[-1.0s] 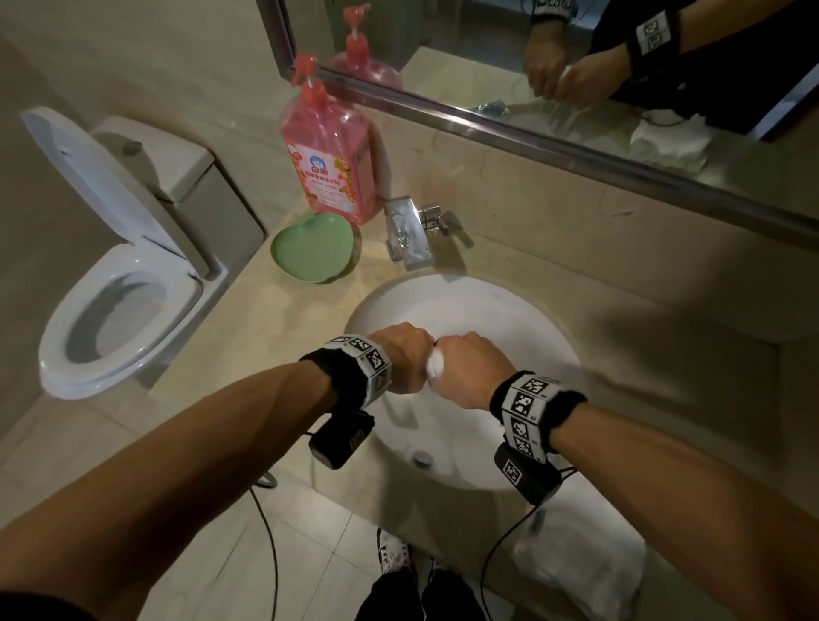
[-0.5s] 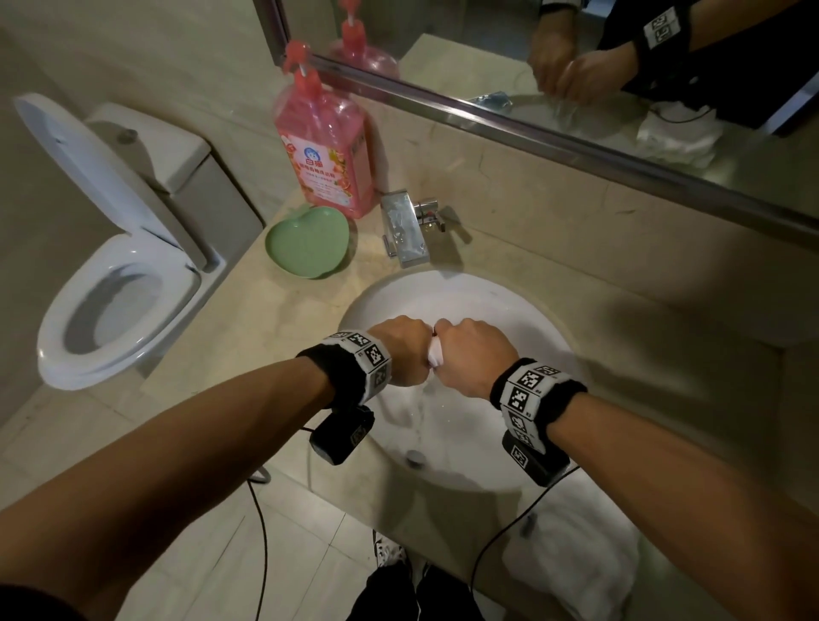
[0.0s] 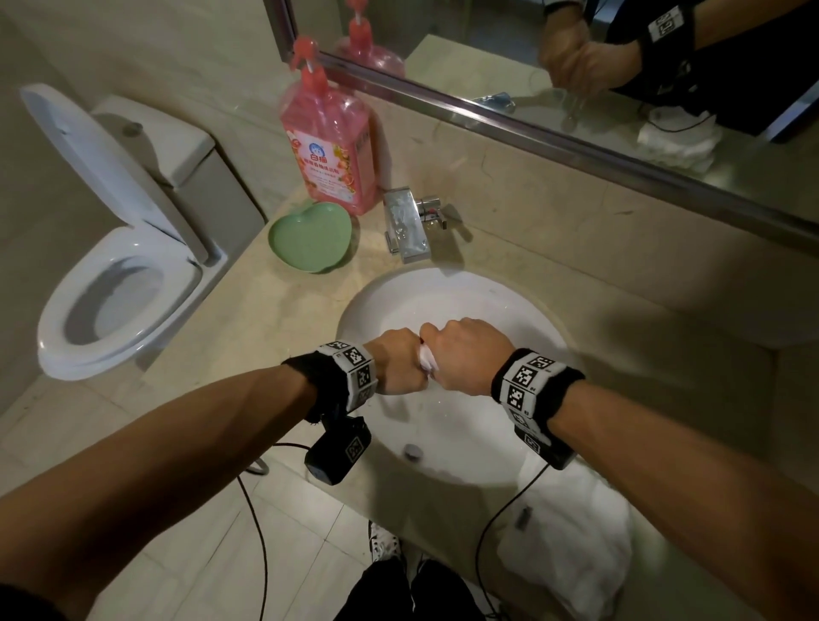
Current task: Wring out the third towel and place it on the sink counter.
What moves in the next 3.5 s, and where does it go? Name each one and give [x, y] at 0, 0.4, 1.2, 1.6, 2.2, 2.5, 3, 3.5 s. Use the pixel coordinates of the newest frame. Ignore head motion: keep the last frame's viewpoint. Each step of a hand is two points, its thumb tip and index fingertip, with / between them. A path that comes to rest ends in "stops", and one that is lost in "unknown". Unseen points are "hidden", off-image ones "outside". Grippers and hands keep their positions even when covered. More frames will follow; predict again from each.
wet white towel: [427, 360] [426, 346] [425, 322] [448, 332] [466, 371] [480, 359] [527, 441] [581, 521]
left hand: [420, 374]/[419, 372] [418, 371]/[420, 355] [445, 344]/[436, 326] [458, 355]/[444, 308] [452, 320]/[438, 332] [445, 347]/[439, 335] [509, 442]/[513, 388] [551, 544]/[554, 473]
right hand: [436, 359]/[438, 352] [428, 354]/[427, 328] [430, 319]/[457, 278] [448, 331]/[468, 309] [483, 384]/[495, 328] [507, 360]/[534, 313] [541, 498]/[579, 411] [593, 578]/[612, 510]

